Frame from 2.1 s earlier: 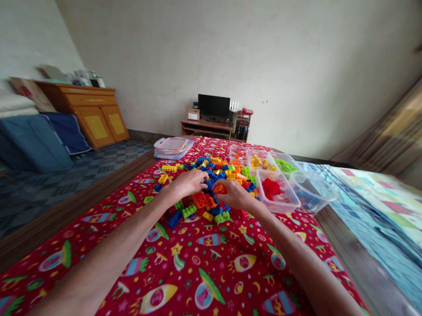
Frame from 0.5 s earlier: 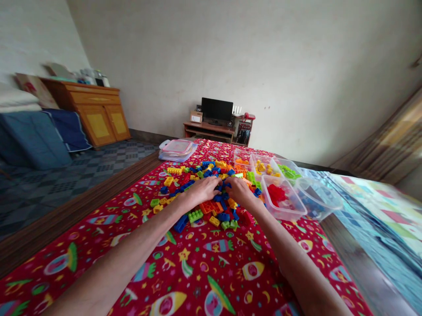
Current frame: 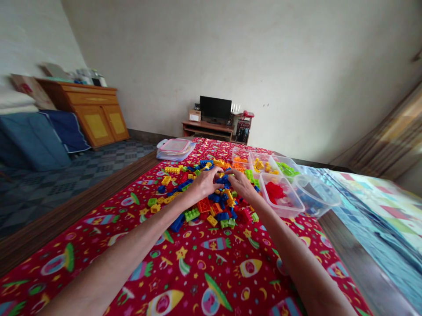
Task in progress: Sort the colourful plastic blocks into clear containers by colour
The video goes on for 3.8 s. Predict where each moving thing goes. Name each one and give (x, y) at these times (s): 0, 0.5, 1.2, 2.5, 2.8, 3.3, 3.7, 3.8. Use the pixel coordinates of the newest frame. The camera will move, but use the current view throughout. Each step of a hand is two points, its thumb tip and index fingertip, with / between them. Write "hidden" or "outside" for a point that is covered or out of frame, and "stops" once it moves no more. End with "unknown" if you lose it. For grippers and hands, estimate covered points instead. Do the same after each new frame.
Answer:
left hand: (221, 185)/(224, 173) (218, 185)/(222, 174) (218, 184)/(222, 178) (220, 188)/(222, 186) (223, 201)/(228, 193) (218, 198)/(219, 193) (211, 188)/(217, 189) (212, 187)/(218, 187)
right hand: (229, 178)/(223, 176) (228, 177)/(226, 184) (224, 182)/(221, 183) (313, 169)/(310, 171) (282, 161)/(279, 161) (224, 197)/(221, 194) stops

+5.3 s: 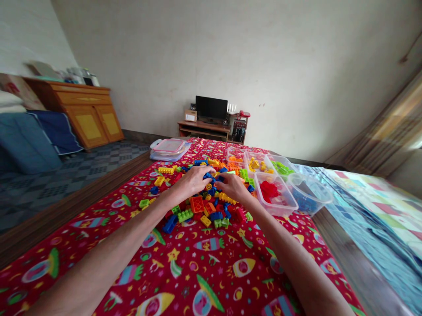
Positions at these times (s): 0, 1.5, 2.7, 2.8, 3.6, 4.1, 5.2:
small blue blocks: (217, 179) (307, 183) hidden hidden hidden hidden hidden
long yellow block: hidden (229, 197) (215, 189) (214, 187) (219, 181) (215, 175) (264, 166)
left hand: (210, 178)/(216, 173) (217, 182)/(220, 182) (216, 189)/(219, 186) (210, 181)/(214, 180) (185, 182)/(194, 177) (207, 180)/(214, 168) (198, 175)/(200, 172)
right hand: (216, 184)/(214, 182) (309, 171)/(311, 172) (234, 179)/(230, 181) (225, 184)/(220, 182) (216, 188)/(212, 174) (215, 184)/(210, 165) (260, 169)/(259, 163)

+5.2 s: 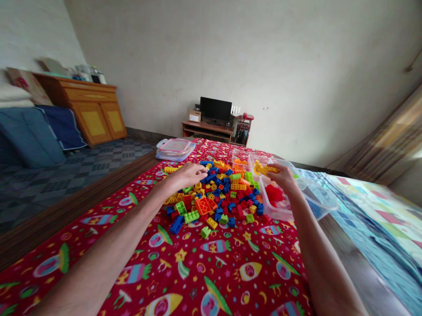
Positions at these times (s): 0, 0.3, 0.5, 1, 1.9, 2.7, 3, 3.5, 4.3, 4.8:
small yellow block: hidden hidden hidden hidden (213, 188) (219, 184) (237, 175) (261, 163) hidden hidden
left hand: (205, 176)/(206, 173) (201, 175)/(203, 174) (197, 179)/(202, 175) (197, 187)/(200, 188) (201, 192)/(203, 192) (219, 185)/(219, 187) (211, 184)/(212, 184) (212, 186)/(212, 186) (199, 168)/(198, 174) (172, 167)/(173, 166)
right hand: (266, 173)/(265, 167) (270, 165)/(270, 158) (265, 162)/(262, 157) (232, 186)/(224, 186) (219, 196)/(217, 199) (217, 178)/(216, 185) (225, 178)/(226, 180) (254, 164)/(251, 164) (229, 184)/(226, 183) (225, 191)/(223, 196)

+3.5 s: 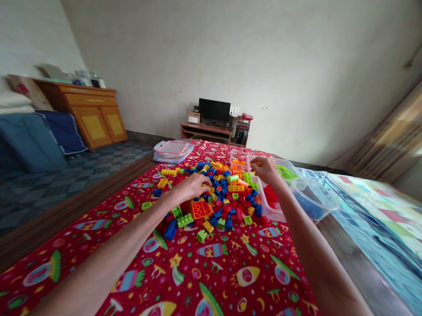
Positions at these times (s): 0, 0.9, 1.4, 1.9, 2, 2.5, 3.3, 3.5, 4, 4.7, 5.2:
pile of colourful plastic blocks: (205, 197) (205, 197) (203, 196) (205, 196) (207, 196) (211, 198) (220, 195) (223, 194) (218, 199) (227, 199) (223, 197)
left hand: (209, 188)/(210, 187) (196, 170)/(195, 176) (169, 170)/(170, 168) (190, 168)/(195, 170) (198, 168)/(204, 169) (203, 166)/(209, 164) (214, 166)/(219, 166) (221, 172)/(229, 177) (179, 217)/(184, 192) (219, 192)/(216, 171) (224, 174)/(225, 172)
right hand: (252, 165)/(248, 164) (226, 185)/(223, 184) (222, 193)/(220, 197) (221, 198)/(218, 202) (221, 197)/(217, 200) (227, 187)/(221, 185) (174, 261)/(167, 242) (195, 224)/(192, 221) (233, 187)/(229, 181) (242, 181)/(236, 176) (230, 187)/(232, 176)

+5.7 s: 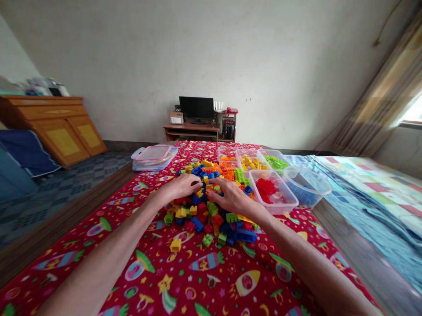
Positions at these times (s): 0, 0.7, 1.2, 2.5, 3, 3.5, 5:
orange block: (212, 188) (212, 189) hidden (214, 186) (230, 153) hidden hidden
left hand: (202, 183)/(198, 189) (200, 191)/(204, 190) (206, 185)/(211, 180) (210, 182)/(209, 185) (207, 190)/(210, 188) (209, 190)/(213, 189) (209, 191)/(210, 190)
right hand: (211, 194)/(208, 181) (217, 187)/(217, 192) (227, 182)/(221, 180) (220, 190)/(218, 189) (234, 147)/(234, 152) (229, 181)/(231, 184) (231, 180)/(226, 175)

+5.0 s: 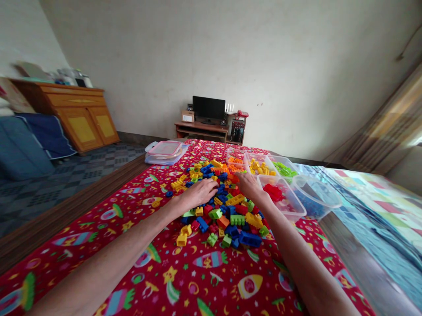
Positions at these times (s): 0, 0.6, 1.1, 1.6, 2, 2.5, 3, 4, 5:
long orange block: hidden hidden hidden hidden hidden (236, 181) (235, 181) (234, 179) (233, 166)
left hand: (217, 190)/(217, 190) (217, 190)/(216, 190) (217, 190)/(217, 190) (216, 190)/(217, 191) (217, 177)/(216, 181) (218, 169)/(222, 165) (229, 171)/(227, 169) (226, 168)/(225, 166) (219, 161)/(222, 156)
right hand: (239, 183)/(234, 177) (237, 182)/(236, 176) (237, 179)/(240, 184) (243, 147)/(245, 150) (241, 165)/(240, 173) (246, 166)/(245, 171) (229, 174)/(225, 166) (238, 181)/(237, 182) (234, 169)/(232, 169)

